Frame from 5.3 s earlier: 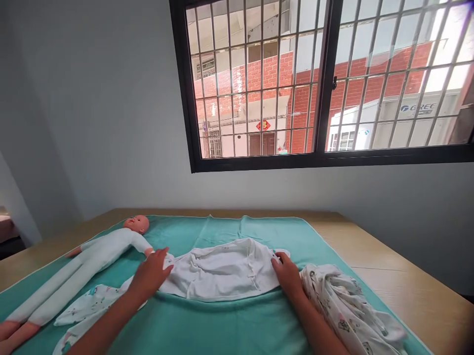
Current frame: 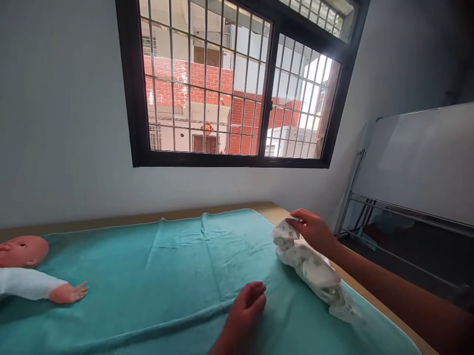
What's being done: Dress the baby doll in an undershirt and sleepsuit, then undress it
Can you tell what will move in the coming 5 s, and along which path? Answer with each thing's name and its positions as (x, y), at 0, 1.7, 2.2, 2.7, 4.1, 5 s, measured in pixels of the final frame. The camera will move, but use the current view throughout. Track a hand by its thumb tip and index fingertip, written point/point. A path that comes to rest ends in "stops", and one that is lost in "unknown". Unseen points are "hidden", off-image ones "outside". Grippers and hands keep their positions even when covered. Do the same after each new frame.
white baby undershirt with printed sleeves: (298, 251) (185, 238) (181, 294) (175, 298) (175, 284) (173, 288)
left hand: (265, 299)/(265, 287) (97, 225)/(102, 222) (154, 255)/(151, 247) (148, 268)/(143, 275) (139, 255)/(140, 256) (98, 263)/(98, 258)

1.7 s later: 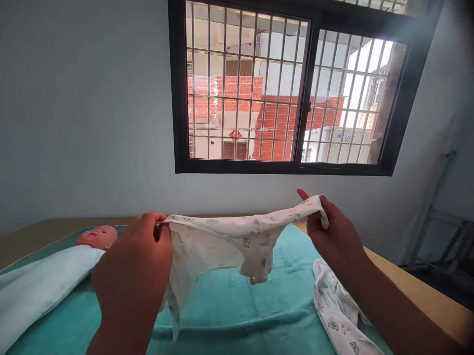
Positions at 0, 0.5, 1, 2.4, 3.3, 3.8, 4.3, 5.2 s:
white baby undershirt with printed sleeves: (226, 247) (217, 302) (212, 303) (211, 289) (210, 293) (220, 292) (220, 292) (223, 290)
left hand: (160, 226)/(162, 224) (194, 258)/(191, 249) (188, 268)/(183, 274) (182, 254)/(182, 255) (152, 256)/(151, 252) (210, 269)/(209, 258) (207, 274)/(206, 265) (200, 270)/(203, 260)

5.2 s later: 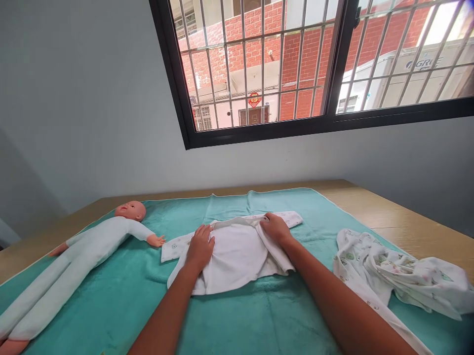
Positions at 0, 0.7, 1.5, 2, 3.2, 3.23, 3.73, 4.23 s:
right hand: (263, 220)/(263, 220) (280, 212)/(275, 209) (258, 229)/(258, 219) (261, 228)/(258, 223) unknown

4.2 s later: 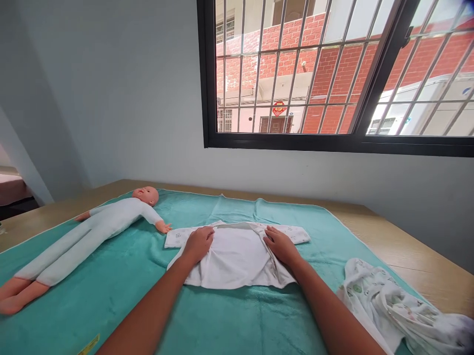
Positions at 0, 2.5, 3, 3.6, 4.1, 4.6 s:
baby doll with white cloth body: (113, 220) hidden hidden (237, 237) stops
white baby undershirt with printed sleeves: (237, 256) (237, 256) (237, 256) (237, 256) (210, 259) (214, 260)

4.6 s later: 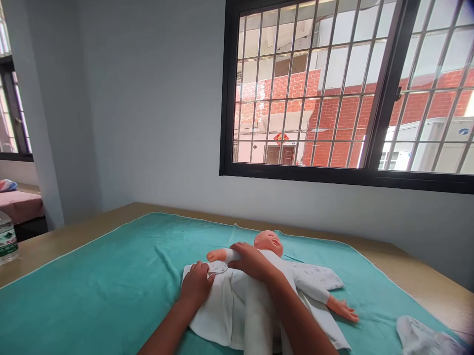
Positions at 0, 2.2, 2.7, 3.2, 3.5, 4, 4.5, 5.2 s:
baby doll with white cloth body: (268, 278) (272, 287) (272, 284) (271, 282) (264, 287) (257, 283) (253, 287) (252, 291)
white baby undershirt with printed sleeves: (230, 306) (234, 272) (240, 270) (233, 271) (223, 273) (229, 267) (228, 268) (244, 284)
left hand: (211, 274)/(211, 273) (264, 272)/(267, 268) (260, 285)/(255, 290) (254, 266)/(252, 279) (253, 255)/(248, 267) (241, 242)/(235, 255) (260, 265)/(255, 275) (236, 319)/(237, 306)
right hand: (232, 264)/(233, 258) (256, 251)/(252, 252) unknown

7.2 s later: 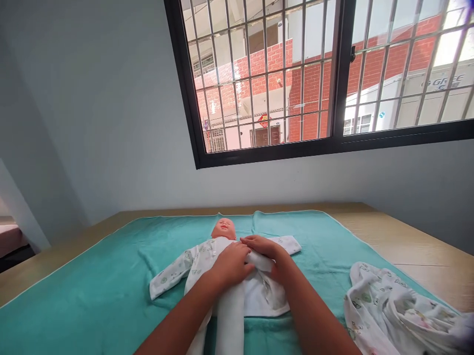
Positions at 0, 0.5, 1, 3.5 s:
baby doll with white cloth body: (226, 271) (219, 265) (216, 265) (221, 272)
white baby undershirt with printed sleeves: (233, 278) (254, 287) (255, 282) (229, 266)
left hand: (253, 266)/(255, 256) (254, 257)/(257, 253) (239, 246)/(248, 242) unknown
right hand: (242, 239)/(243, 249) (264, 254)/(269, 251) (265, 253)/(268, 247) (205, 258)/(200, 251)

